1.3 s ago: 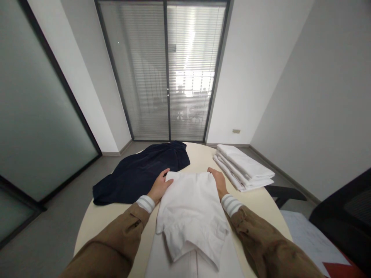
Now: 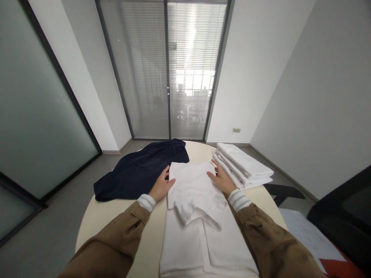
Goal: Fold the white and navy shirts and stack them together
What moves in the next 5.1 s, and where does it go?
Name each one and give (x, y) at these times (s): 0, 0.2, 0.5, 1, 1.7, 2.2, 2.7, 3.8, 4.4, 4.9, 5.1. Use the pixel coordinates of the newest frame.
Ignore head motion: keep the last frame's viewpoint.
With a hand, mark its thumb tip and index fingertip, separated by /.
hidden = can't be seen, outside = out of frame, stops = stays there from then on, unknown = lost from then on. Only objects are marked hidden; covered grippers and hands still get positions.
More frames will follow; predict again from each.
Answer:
white collared shirt: (198, 213) (199, 213) (197, 212) (199, 211) (194, 200) (195, 198) (194, 197) (191, 184) stops
left hand: (177, 180)/(170, 166) (178, 183)/(171, 169) (179, 183)/(175, 170) (177, 178)/(176, 169) (172, 178)/(166, 169) (176, 196)/(178, 188) (176, 194)/(174, 174) (171, 173)/(171, 164) (172, 182)/(170, 184) (169, 183)/(167, 186) (170, 187)/(166, 185)
right hand: (208, 172)/(211, 160) (209, 176)/(211, 164) (211, 181)/(211, 168) (211, 175)/(210, 170) (209, 175)/(214, 165) (215, 196)/(208, 178) (211, 195)/(209, 172) (206, 173)/(207, 165) (208, 182)/(210, 177) stops

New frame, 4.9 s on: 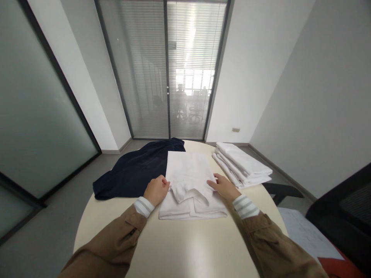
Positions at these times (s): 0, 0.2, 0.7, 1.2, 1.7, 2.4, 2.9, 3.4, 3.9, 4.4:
left hand: (168, 182)/(166, 185) (169, 185)/(165, 184) (167, 183)/(166, 186) (168, 192)/(161, 197) (172, 196)/(167, 175) (173, 195)/(177, 192) (181, 204)/(176, 180) (177, 193)/(172, 179) (168, 192)/(172, 184) (181, 199)/(181, 193)
right hand: (208, 182)/(208, 179) (209, 181)/(208, 178) (209, 180)/(213, 185) (214, 188)/(217, 193) (213, 193)/(206, 178) (216, 206)/(208, 196) (214, 192)/(208, 183) (213, 195)/(209, 186) (215, 191)/(213, 186) (203, 198)/(201, 192)

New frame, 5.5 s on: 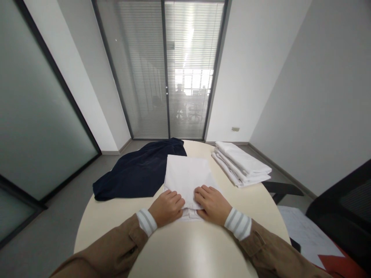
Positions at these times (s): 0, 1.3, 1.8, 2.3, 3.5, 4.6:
white collared shirt: (190, 185) (187, 185) (187, 185) (188, 184) (191, 190) (192, 205)
left hand: (183, 207)/(179, 207) (185, 203)/(184, 201) (186, 213)/(183, 204) (181, 206)/(184, 200) (182, 212)/(181, 211) (171, 166)/(173, 164)
right hand: (198, 208)/(197, 202) (194, 205)/(195, 204) (195, 210)/(193, 200) (199, 203)/(194, 197) (213, 180)/(215, 176) (207, 165)/(204, 168)

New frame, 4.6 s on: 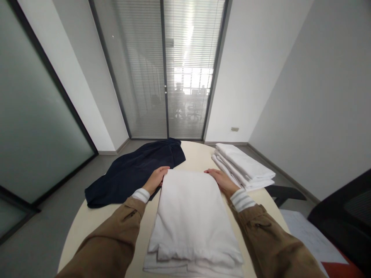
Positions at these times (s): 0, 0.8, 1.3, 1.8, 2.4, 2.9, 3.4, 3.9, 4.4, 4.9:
white collared shirt: (191, 216) (192, 212) (191, 212) (191, 211) (191, 206) (192, 207) (192, 206) (193, 201) (194, 205) (195, 205)
left hand: (168, 172)/(171, 169) (174, 175)/(172, 166) (175, 180)/(171, 167) (170, 172)/(169, 164) (168, 161)/(165, 158) (170, 161)/(169, 158) (170, 161)/(169, 159) (175, 171)/(173, 167) (190, 204)/(196, 190) (200, 245)/(213, 227)
right hand: (207, 171)/(205, 174) (209, 172)/(208, 167) (205, 182)/(203, 170) (206, 180)/(204, 167) (214, 165)/(211, 162) (216, 163)/(212, 163) (210, 166)/(206, 163) (210, 169)/(210, 164) (197, 193)/(193, 177) (202, 193)/(194, 178)

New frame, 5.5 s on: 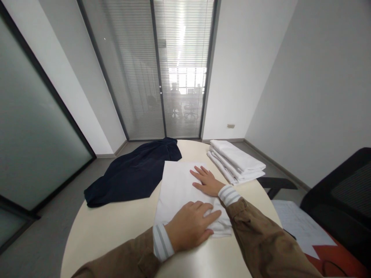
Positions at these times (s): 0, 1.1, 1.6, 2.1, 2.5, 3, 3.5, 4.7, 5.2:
white collared shirt: (188, 196) (188, 196) (188, 196) (187, 197) (187, 197) (187, 197) (188, 197) (193, 188) (193, 188)
left hand: (213, 235)/(220, 215) (217, 242)/(224, 219) (197, 216)/(203, 199) (190, 220)/(195, 195) (175, 185)/(176, 173) (168, 179)/(166, 169) (172, 198)/(171, 194) (169, 210)/(170, 208) (171, 209)/(168, 208)
right hand: (193, 184)/(190, 171) (194, 182)/(191, 171) (198, 174)/(201, 166) (190, 180)/(187, 170) (189, 183)/(186, 173) (198, 173)/(199, 164) (198, 175)/(200, 168) (204, 172)/(202, 166) (204, 172)/(201, 166)

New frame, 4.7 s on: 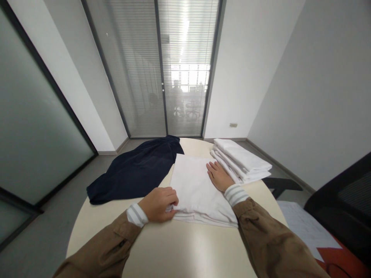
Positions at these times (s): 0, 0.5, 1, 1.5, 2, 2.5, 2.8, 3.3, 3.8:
left hand: (175, 210)/(175, 207) (176, 208)/(173, 208) (172, 211)/(178, 209) (180, 213)/(182, 207) (180, 213)/(177, 213) (188, 214)/(182, 213) (197, 211)/(203, 199) (189, 186)/(194, 179) (174, 177)/(173, 167)
right hand: (209, 172)/(207, 165) (209, 172)/(206, 165) (208, 172)/(206, 166) (208, 172)/(206, 166) (208, 172)/(205, 166) (205, 174)/(203, 166) (203, 175)/(200, 167) (203, 175)/(203, 165) (211, 168)/(212, 157)

